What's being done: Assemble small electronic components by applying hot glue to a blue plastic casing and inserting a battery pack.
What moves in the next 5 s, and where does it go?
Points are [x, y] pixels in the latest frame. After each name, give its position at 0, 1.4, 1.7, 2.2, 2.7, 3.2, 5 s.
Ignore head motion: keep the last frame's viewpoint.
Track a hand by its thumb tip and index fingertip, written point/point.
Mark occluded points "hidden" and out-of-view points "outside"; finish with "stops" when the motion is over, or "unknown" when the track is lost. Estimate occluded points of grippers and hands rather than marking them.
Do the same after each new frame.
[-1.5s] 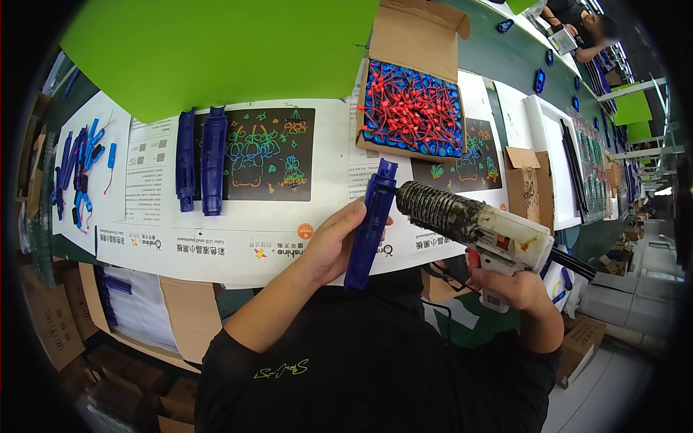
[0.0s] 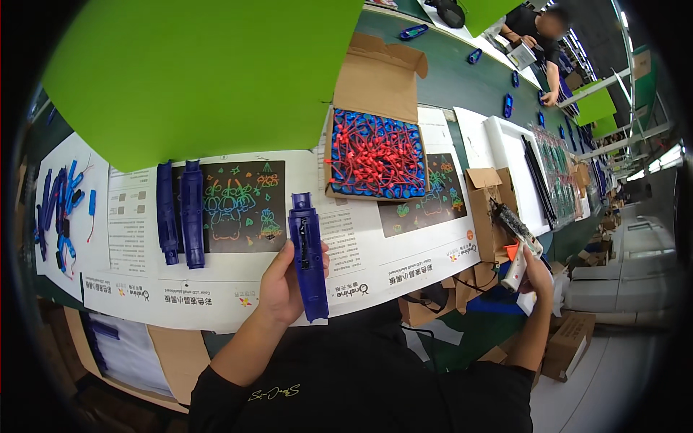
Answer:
blue plastic casing: [309, 258] [360, 255] [370, 265] [382, 273] [385, 274] [380, 261] [451, 84]
blue plastic casing: [193, 214] [193, 214] [193, 214] [193, 214] [193, 214] [193, 214] [298, 253]
blue battery pack with red wire: hidden [392, 256] [411, 271] [390, 267] [389, 271] [380, 257] [453, 78]
left hand: [284, 238]/[318, 244] [389, 256]/[380, 236] [389, 261]/[388, 254] [369, 250]/[397, 257] [376, 253]/[399, 260] [394, 277]/[395, 249] [280, 228]/[307, 234]
right hand: [526, 246]/[523, 270] [422, 271]/[427, 241] [413, 266]/[407, 250] [396, 269]/[403, 258] [395, 263]/[401, 251] [425, 257]/[422, 230] [514, 253]/[517, 246]

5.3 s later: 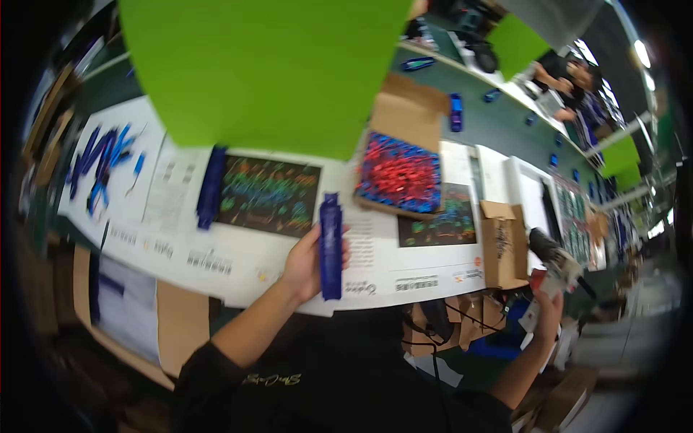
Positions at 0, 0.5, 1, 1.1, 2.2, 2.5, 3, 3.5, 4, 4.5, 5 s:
hot glue gun: [557, 263] [437, 245] [423, 274] [428, 271] [424, 236] [449, 219] [526, 262] [523, 254] stops
blue plastic casing: [330, 246] [331, 248] [330, 247] [332, 247] [334, 251] [319, 242] [289, 245] [294, 248] [300, 247] [347, 250] [366, 260]
blue battery pack with red wire: hidden hidden hidden hidden hidden hidden hidden hidden [442, 201] [376, 261] [372, 264]
left hand: [316, 223]/[345, 229] [315, 225]/[346, 233] [316, 226]/[346, 227] [317, 226]/[346, 226] [318, 228]/[348, 243] [293, 228]/[327, 227] [269, 227]/[301, 223] [275, 227]/[309, 227] [282, 227]/[319, 228] [375, 262]/[365, 236] [350, 236]/[380, 253]
right hand: [535, 290]/[540, 273] [435, 302]/[418, 273] [422, 316]/[411, 298] [423, 316]/[413, 298] [430, 281]/[413, 259] [461, 268]/[448, 239] [528, 273]/[521, 282] [430, 211]/[434, 204] [445, 210]/[450, 209] [388, 267]/[392, 242] [379, 264]/[378, 248]

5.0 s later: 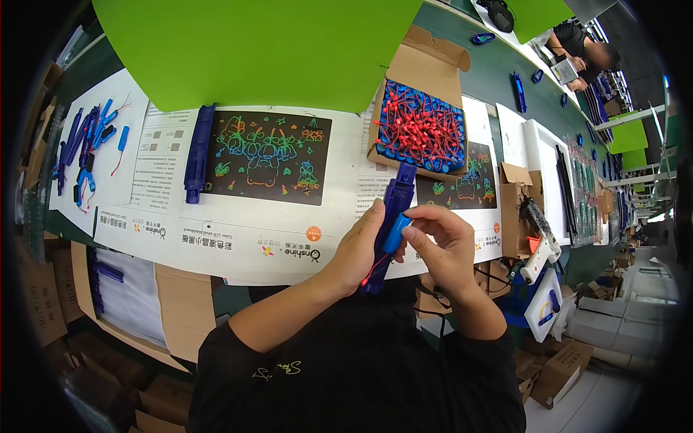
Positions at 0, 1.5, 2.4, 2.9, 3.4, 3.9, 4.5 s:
blue plastic casing: [389, 227] [524, 88] [519, 94] stops
blue plastic casing: [199, 154] [199, 154] [376, 202] [427, 212] [327, 192] [357, 203] [301, 241]
blue battery pack with red wire: [396, 233] hidden [519, 89] stops
left hand: [374, 200]/[405, 220] [239, 175]/[211, 142] [410, 224]/[390, 146] [422, 229]/[439, 194] [352, 210]/[364, 200] [355, 209]/[365, 193] [308, 256]/[337, 245]
right hand: [406, 234]/[406, 216] [523, 74]/[522, 73] [440, 232]/[440, 195] [468, 236]/[474, 214] [558, 232]/[561, 239] [540, 251]/[532, 260] [536, 257]/[536, 249]

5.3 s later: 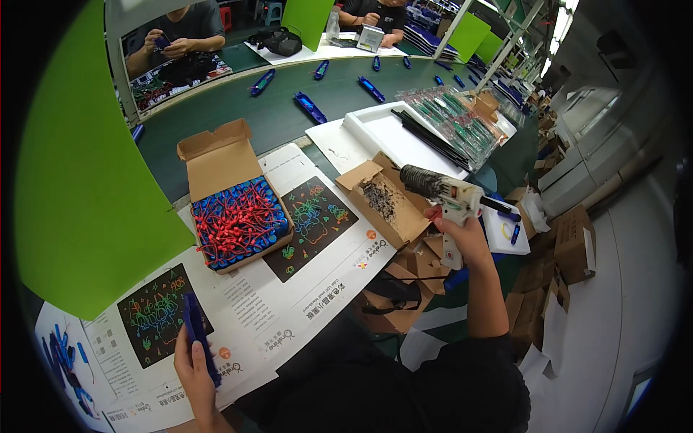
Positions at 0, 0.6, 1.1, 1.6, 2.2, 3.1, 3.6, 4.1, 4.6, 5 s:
hot glue gun: [449, 195] [320, 286] [297, 302] [295, 305] [286, 301] [283, 324] [272, 325] [238, 323] [202, 319] [409, 208]
blue plastic casing: [199, 339] [253, 315] stops
left hand: [196, 342]/[190, 323] [231, 315]/[245, 297] [233, 314]/[247, 296] [234, 314]/[247, 295] [236, 314]/[250, 295] [237, 313]/[249, 294] [240, 315]/[249, 294] [240, 316]/[250, 296] [236, 315]/[246, 297] [230, 318]/[248, 303]
right hand: [438, 220]/[436, 204] [358, 315]/[344, 294] [333, 327]/[327, 319] [338, 327]/[329, 315] [341, 319]/[331, 305] [353, 333]/[342, 320] [347, 327]/[336, 313] [342, 311]/[326, 294] [341, 285]/[323, 258] [463, 194]/[451, 189]

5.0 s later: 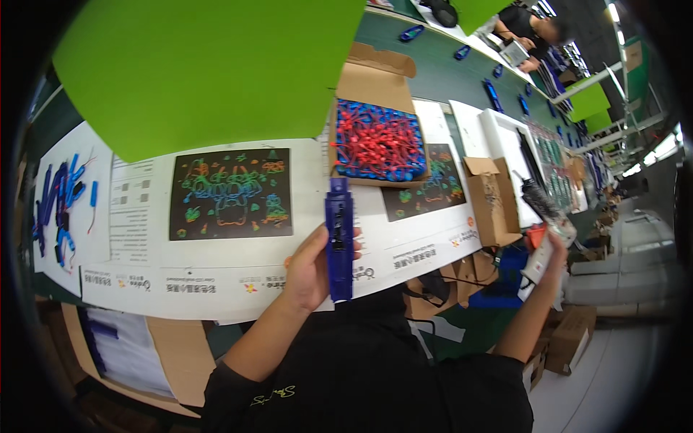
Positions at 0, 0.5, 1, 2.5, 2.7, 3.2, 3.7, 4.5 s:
hot glue gun: [550, 219] [530, 216] [519, 211] stops
blue plastic casing: [340, 239] [337, 236] [337, 239] [351, 240] [351, 243] [363, 238] [378, 248] [383, 251]
blue battery pack with red wire: hidden hidden hidden [378, 233] [381, 239] [418, 247] [386, 244] [380, 242]
left hand: [321, 227]/[345, 222] [312, 224]/[339, 223] [317, 227]/[344, 222] [380, 235]/[370, 219] [382, 238]/[370, 218] [380, 235]/[376, 223] [354, 223]/[388, 228] [382, 247]/[384, 227]
right hand: [552, 233]/[542, 223] [535, 226]/[524, 225] [531, 210]/[537, 218] [393, 251]/[395, 247] [400, 252]/[406, 233] [416, 233]/[411, 222] [393, 237]/[393, 225] [381, 240]/[383, 224]

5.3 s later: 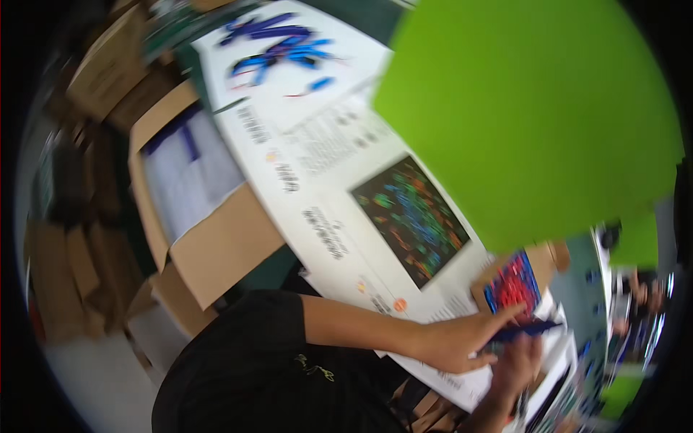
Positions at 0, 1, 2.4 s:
blue plastic casing: [522, 331] hidden [584, 288]
bunch of blue plastic casings: [188, 141] [182, 142] [441, 249]
left hand: [489, 349]/[516, 296] [193, 149]/[182, 154] [424, 242]/[435, 218]
right hand: [526, 331]/[537, 311] [603, 269]/[603, 264] [411, 376]/[413, 363]

